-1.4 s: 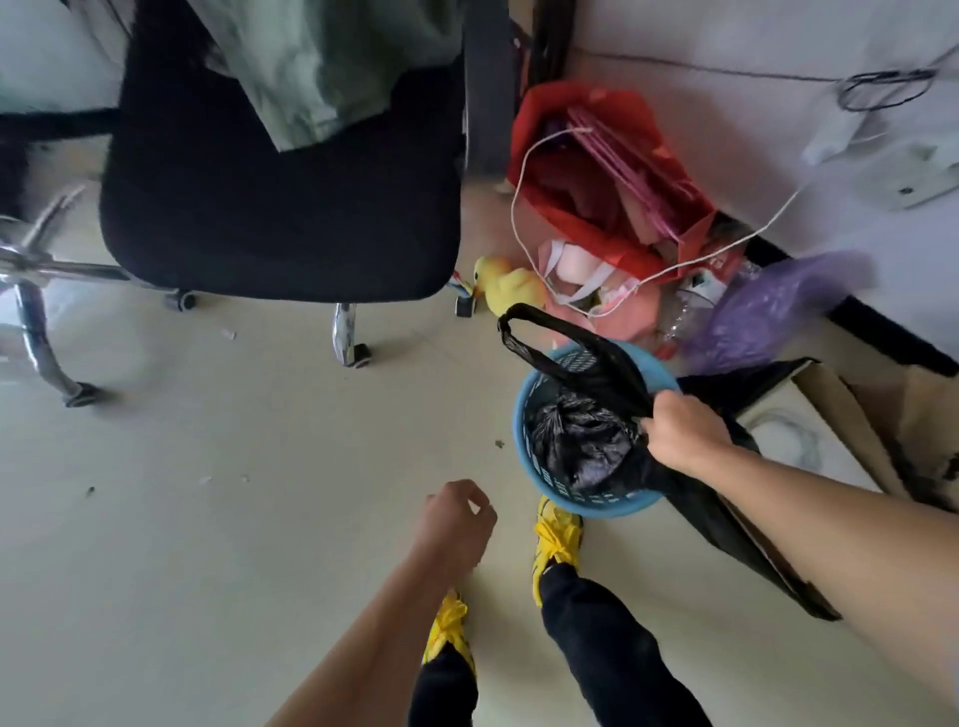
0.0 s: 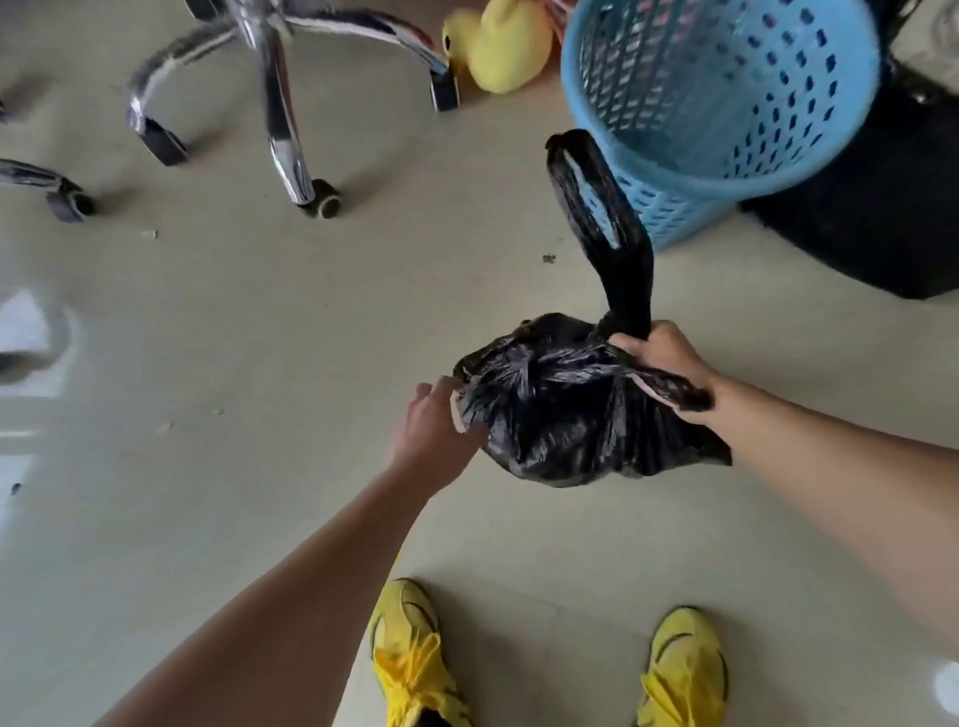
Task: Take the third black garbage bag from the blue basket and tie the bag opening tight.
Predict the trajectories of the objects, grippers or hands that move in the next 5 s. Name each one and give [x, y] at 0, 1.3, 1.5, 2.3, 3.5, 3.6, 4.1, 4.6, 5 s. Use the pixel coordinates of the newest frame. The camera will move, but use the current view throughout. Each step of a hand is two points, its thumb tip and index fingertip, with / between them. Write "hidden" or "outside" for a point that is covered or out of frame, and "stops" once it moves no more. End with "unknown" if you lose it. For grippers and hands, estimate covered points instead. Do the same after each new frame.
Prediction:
black garbage bag: [577, 397] [607, 373] [603, 388] [591, 385] [585, 410] [584, 411] [588, 410] [584, 405] [588, 399]
left hand: [485, 424]/[461, 383] [504, 311]/[517, 307] [554, 358]/[555, 335] [563, 301]/[564, 307] [580, 328]/[569, 319] [585, 331]/[574, 323] [571, 325]/[568, 333] [584, 354]/[574, 337] [551, 319]/[564, 311]
right hand: [603, 345]/[607, 361] [673, 349]/[687, 340] [656, 342]/[670, 327] [651, 317]/[645, 303] [624, 334]/[608, 342] [618, 303]/[596, 318] [639, 280]/[613, 288] [616, 299]/[615, 304] [609, 300]/[611, 283]

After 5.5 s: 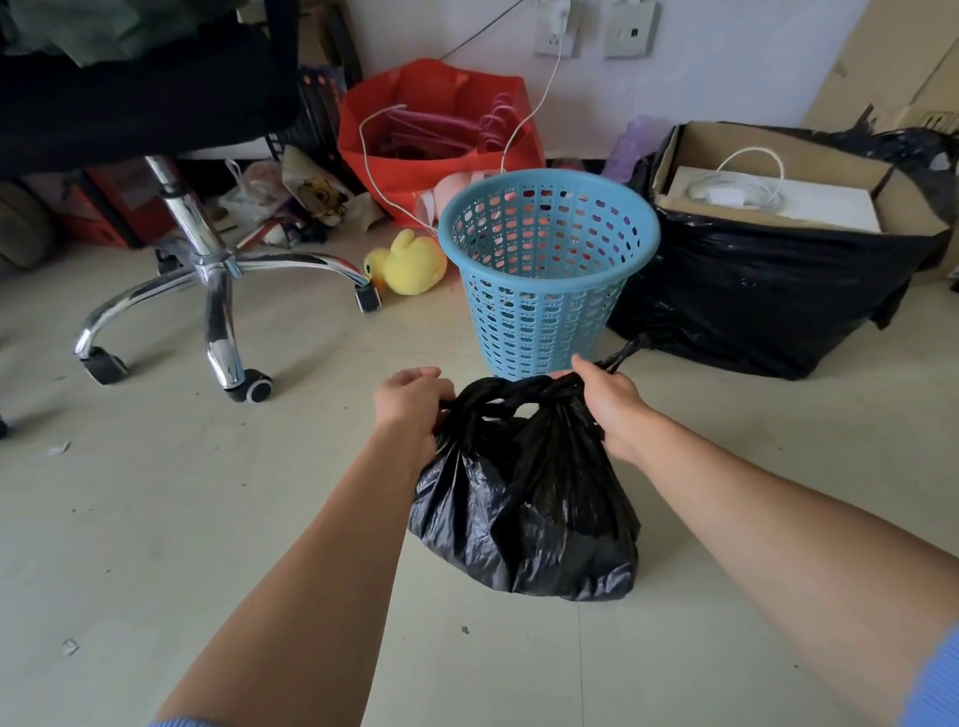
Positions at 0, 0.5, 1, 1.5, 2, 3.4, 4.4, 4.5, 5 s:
black garbage bag: [527, 495] [525, 472] [521, 482] [509, 490] [525, 484] [518, 484] [530, 516] [530, 518] [509, 506]
left hand: [451, 395]/[443, 375] [398, 377]/[408, 370] [495, 421]/[458, 425] [491, 436]/[478, 449] [456, 364]/[456, 366] [490, 431]/[491, 431] [532, 441]/[522, 426] [520, 452]/[520, 438] [498, 413]/[510, 407]
right hand: [572, 357]/[547, 380] [625, 347]/[595, 359] [653, 348]/[634, 382] [518, 371]/[529, 393] [533, 403]/[553, 422] [525, 421]/[532, 402] [583, 389]/[572, 402] [580, 392]/[574, 403] [593, 381]/[584, 385]

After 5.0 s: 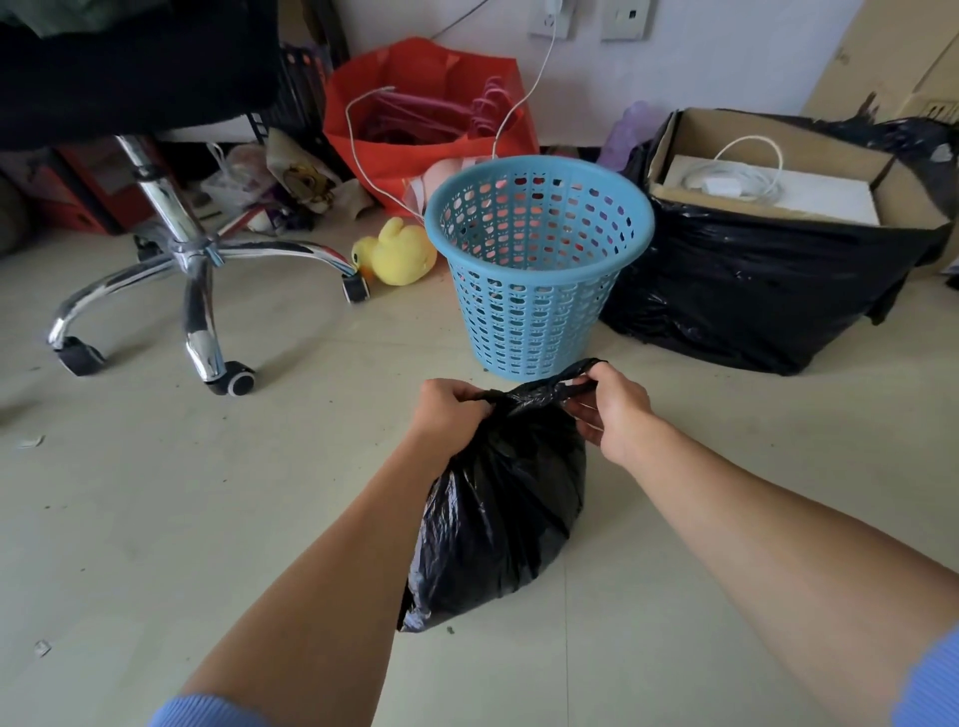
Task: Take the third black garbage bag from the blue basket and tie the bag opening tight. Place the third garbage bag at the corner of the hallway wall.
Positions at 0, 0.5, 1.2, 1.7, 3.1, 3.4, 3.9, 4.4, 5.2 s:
black garbage bag: [494, 505] [483, 512] [490, 519] [488, 522] [548, 651] hidden hidden hidden hidden
left hand: [484, 410]/[497, 404] [487, 411]/[505, 400] [454, 438]/[457, 431] [484, 429]/[476, 422] [161, 623]/[170, 628] unknown
right hand: [583, 377]/[573, 381] [594, 373]/[586, 376] [603, 357]/[592, 364] [556, 356]/[521, 378] [602, 483]/[653, 603] unknown

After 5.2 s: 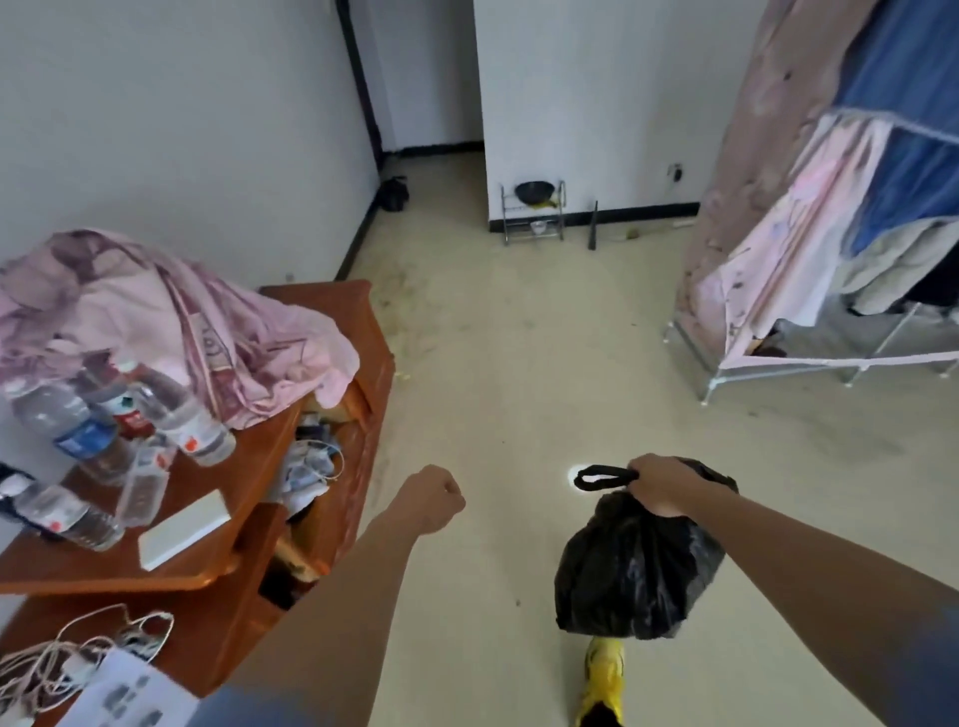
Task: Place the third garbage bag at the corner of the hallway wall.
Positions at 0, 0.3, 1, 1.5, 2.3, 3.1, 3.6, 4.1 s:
black garbage bag: [637, 562] [592, 387] [482, 225] [470, 177] [422, 132] [397, 121] [381, 122] [380, 163]
left hand: [462, 502]/[459, 506] [463, 345]/[458, 349] [404, 202]/[402, 209] [407, 161]/[405, 166] [379, 120]/[377, 125] [364, 118]/[363, 119] [359, 118]/[359, 120] [368, 160]/[369, 163]
right hand: [635, 482]/[633, 491] [556, 351]/[586, 351] [490, 209]/[491, 206] [469, 166]/[472, 163] [426, 122]/[425, 120] [400, 115]/[398, 116] [384, 119]/[381, 119] [382, 162]/[378, 163]

